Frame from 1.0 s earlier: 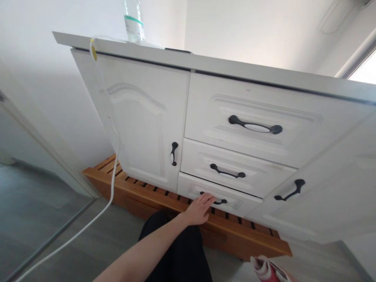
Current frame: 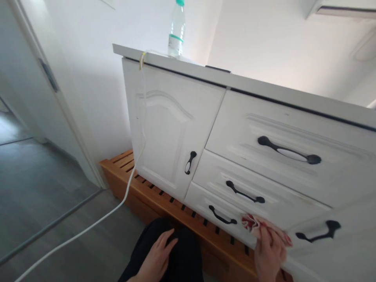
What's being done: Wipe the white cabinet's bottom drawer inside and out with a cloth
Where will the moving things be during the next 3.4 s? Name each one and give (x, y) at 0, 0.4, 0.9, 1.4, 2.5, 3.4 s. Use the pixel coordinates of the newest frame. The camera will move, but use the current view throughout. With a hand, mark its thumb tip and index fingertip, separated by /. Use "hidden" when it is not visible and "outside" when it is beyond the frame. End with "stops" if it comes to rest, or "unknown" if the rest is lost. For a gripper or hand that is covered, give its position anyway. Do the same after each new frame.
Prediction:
red and white cloth: (263, 228) (196, 189) (191, 189) (274, 245) (195, 199) (236, 251)
left hand: (162, 256)/(179, 239) (162, 254)/(171, 238) stops
right hand: (259, 233)/(261, 223) (197, 194)/(192, 184) (189, 194)/(187, 188) (280, 253)/(270, 240) (194, 205)/(191, 199) (247, 255)/(238, 239)

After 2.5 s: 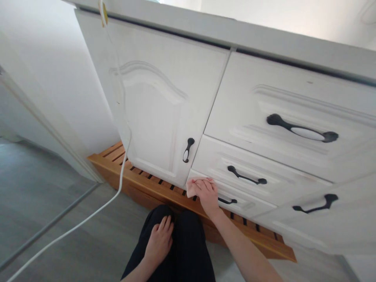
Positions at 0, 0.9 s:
red and white cloth: (196, 186) (238, 227)
right hand: (195, 192)/(192, 187) (248, 229)/(238, 217)

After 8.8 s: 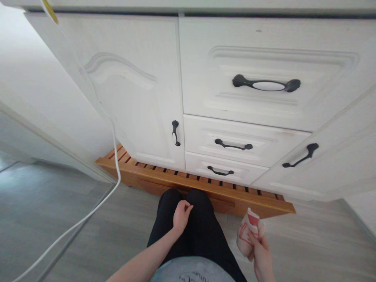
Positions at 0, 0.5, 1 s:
left hand: (192, 204)/(190, 209) (184, 198)/(183, 204) (194, 204)/(195, 208)

